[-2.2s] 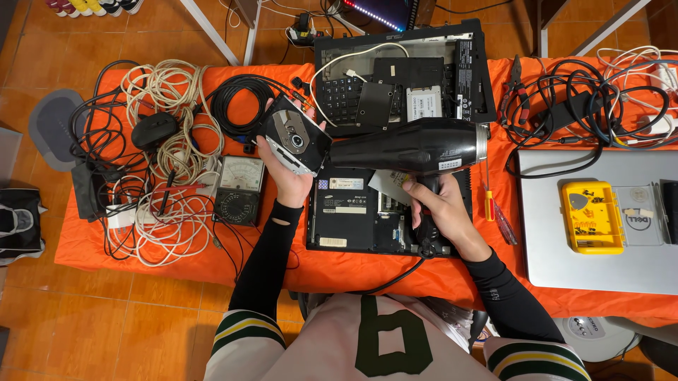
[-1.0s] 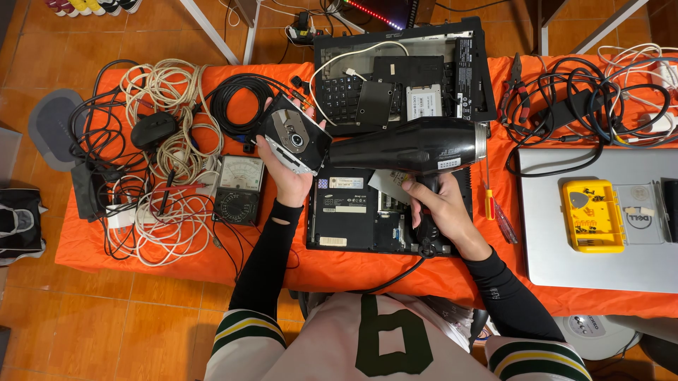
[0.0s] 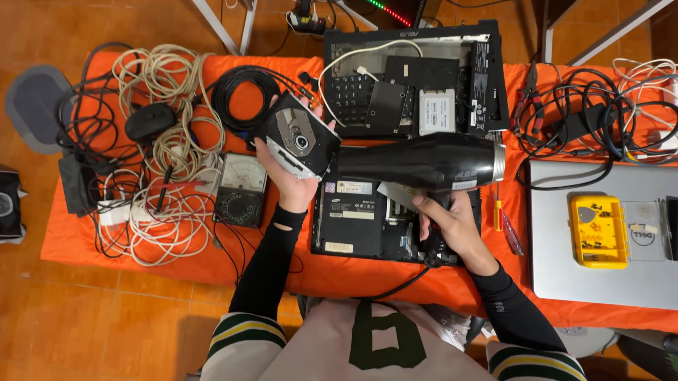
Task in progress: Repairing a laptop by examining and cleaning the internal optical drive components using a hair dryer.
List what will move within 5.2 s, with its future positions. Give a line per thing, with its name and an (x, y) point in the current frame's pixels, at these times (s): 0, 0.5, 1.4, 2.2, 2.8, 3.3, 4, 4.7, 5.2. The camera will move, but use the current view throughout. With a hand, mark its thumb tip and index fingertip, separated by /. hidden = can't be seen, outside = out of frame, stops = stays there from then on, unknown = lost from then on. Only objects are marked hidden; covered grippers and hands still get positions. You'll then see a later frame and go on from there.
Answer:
optical drive tray with spindle: (298, 137) (301, 137) (303, 137) (304, 142) (304, 140) (307, 148) (325, 150) (311, 145) (311, 148)
left hand: (252, 137)/(277, 99) (270, 149)/(288, 102) (267, 147)/(292, 103) (263, 151)/(280, 102) (262, 146)/(299, 106) (261, 155)/(300, 102) (322, 182)/(330, 115) (295, 169)/(320, 131) (295, 168)/(302, 106)
right hand: (419, 199)/(418, 207) (422, 198)/(419, 194) (423, 193)/(420, 193) (422, 193)/(420, 190) (422, 196)/(417, 198) stops

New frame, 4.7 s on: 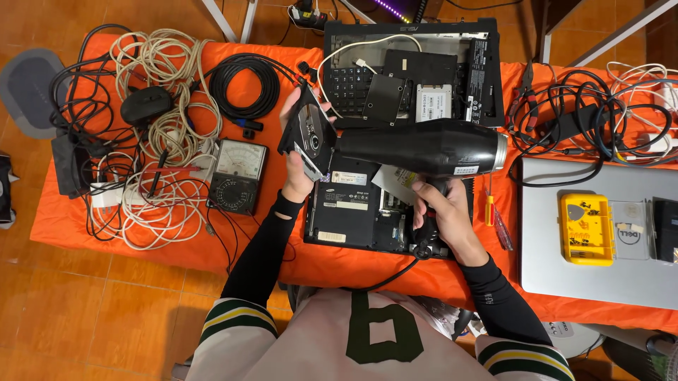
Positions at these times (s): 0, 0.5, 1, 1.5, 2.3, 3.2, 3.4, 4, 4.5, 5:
black hair dryer: (434, 150) (434, 152) (436, 154) (433, 152) (424, 159) (431, 154) (436, 151) (437, 142) stops
left hand: (292, 156)/(317, 120) (292, 152)/(300, 92) (286, 153)/(314, 108) (287, 155)/(313, 110) (285, 154)/(295, 104) (256, 140)/(295, 99) (257, 134)/(302, 95) (260, 125)/(295, 82) (266, 131)/(304, 88) (277, 135)/(302, 87)
right hand: (419, 185)/(415, 186) (417, 187)/(416, 188) (418, 190)/(415, 190) (417, 189)/(413, 189) (411, 193)/(408, 192) (415, 188)/(412, 184) (420, 183)/(419, 178) (418, 174)/(416, 170) (423, 176)/(420, 176) (422, 178)/(420, 178)

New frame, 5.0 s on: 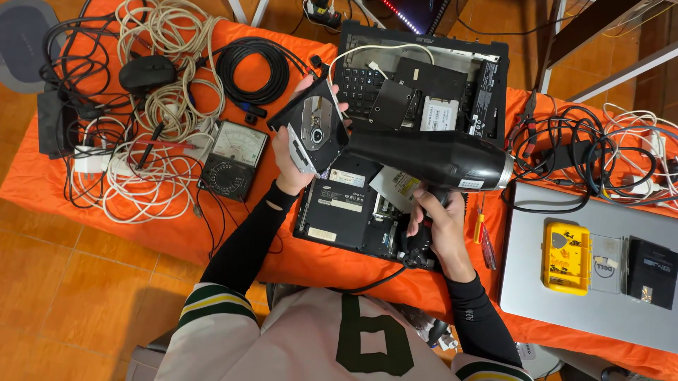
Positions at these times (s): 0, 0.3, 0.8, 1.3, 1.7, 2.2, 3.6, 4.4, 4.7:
black hair dryer: (442, 162) (443, 162) (441, 162) (445, 161) (451, 161) stops
optical drive tray with spindle: (314, 128) (317, 130) (315, 131) (317, 131) (332, 142) (339, 141) (327, 145) (334, 149) (334, 146)
left hand: (277, 128)/(310, 80) (283, 128)/(314, 81) (280, 131)/(314, 82) (285, 131)/(315, 85) (311, 159)/(345, 105) (334, 178)/(351, 112) (296, 138)/(337, 104) (312, 153)/(351, 115) (319, 153)/(352, 110)

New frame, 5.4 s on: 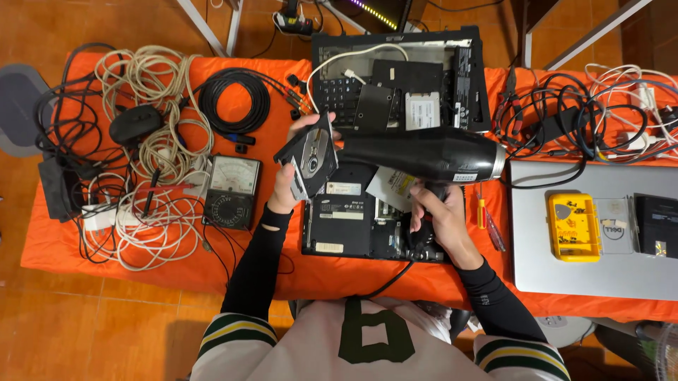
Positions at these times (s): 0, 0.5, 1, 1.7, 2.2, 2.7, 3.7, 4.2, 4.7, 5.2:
black hair dryer: (434, 156) (434, 157) (433, 157) (437, 150) (441, 150) (421, 158) (452, 159) (408, 175) (303, 81) (273, 74)
optical drive tray with spindle: (310, 157) (309, 154) (320, 164) (326, 156) (326, 161) (283, 134) (323, 144) (261, 120) (203, 126) (220, 125)
left hand: (289, 164)/(316, 117) (284, 158)/(314, 110) (299, 173)/(335, 120) (315, 175)/(340, 114) (317, 182)/(341, 119) (279, 154)/(258, 100) (335, 173)/(333, 106) (224, 129)/(228, 87) (155, 160)/(164, 95) (162, 150)/(182, 86)
right hand: (416, 190)/(416, 185) (421, 188)/(420, 184) (422, 187)/(418, 186) (422, 186)/(420, 187) (419, 187)/(419, 189) (406, 196)/(404, 202) (435, 185)/(432, 187) (411, 204)/(413, 207) (318, 104)/(329, 117) (272, 87)/(274, 96)

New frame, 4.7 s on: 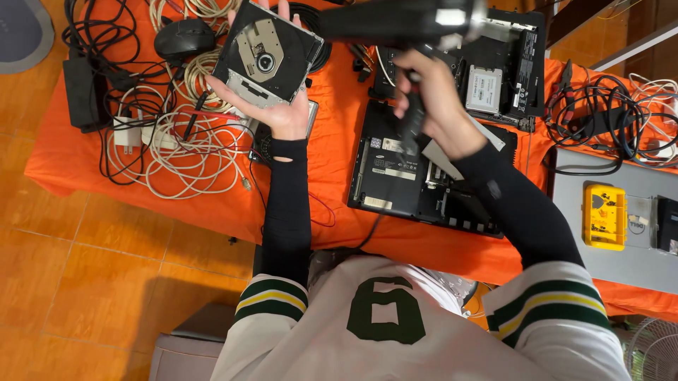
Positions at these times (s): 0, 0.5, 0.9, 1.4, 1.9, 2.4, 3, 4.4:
black hair dryer: (408, 23) (338, 23) (343, 20) stops
optical drive tray with spindle: (264, 58) (287, 59) (316, 59) (427, 100) (428, 101) (423, 108) (425, 104) (416, 91)
left hand: (206, 83)/(231, 11) (222, 71)/(258, 5) (253, 55)/(298, 1) (394, 91)/(411, 92) (418, 122)/(415, 95) (411, 128)/(406, 100) (412, 123)/(409, 98) (411, 108)/(404, 85)
right hand: (399, 58)/(407, 74) (329, 39)/(323, 51) (362, 80)/(357, 78) (470, 118)/(451, 117) (469, 127)/(454, 122) (463, 135)/(455, 123) (463, 140)/(470, 111) (463, 130)/(472, 113)

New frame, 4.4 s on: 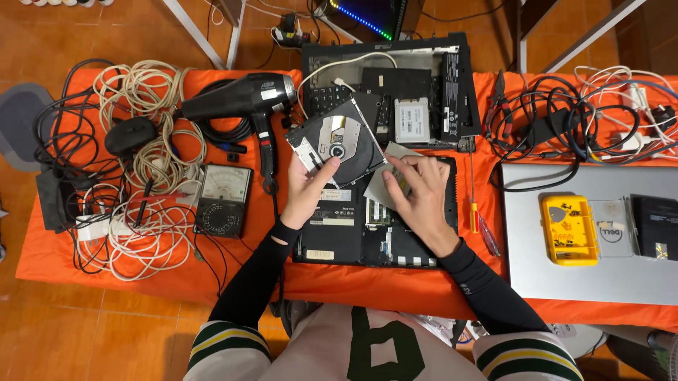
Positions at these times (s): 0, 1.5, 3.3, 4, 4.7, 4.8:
optical drive tray with spindle: (337, 144) (333, 142) (335, 141) (308, 124) (353, 145) (358, 150)
silver optical drive casing with label: (396, 178) (396, 178) (396, 178) (399, 177) (407, 169) (405, 171)
left hand: (334, 162)/(325, 140) (327, 155)/(324, 138) (327, 157)/(324, 139) (309, 154)/(295, 128) (328, 170)/(353, 152) (333, 173)/(351, 149)
right hand: (386, 174)/(390, 158) (387, 179)/(384, 160) (388, 178)/(384, 159) (384, 215)/(397, 145) (393, 203)/(411, 141) (391, 207)/(409, 143)

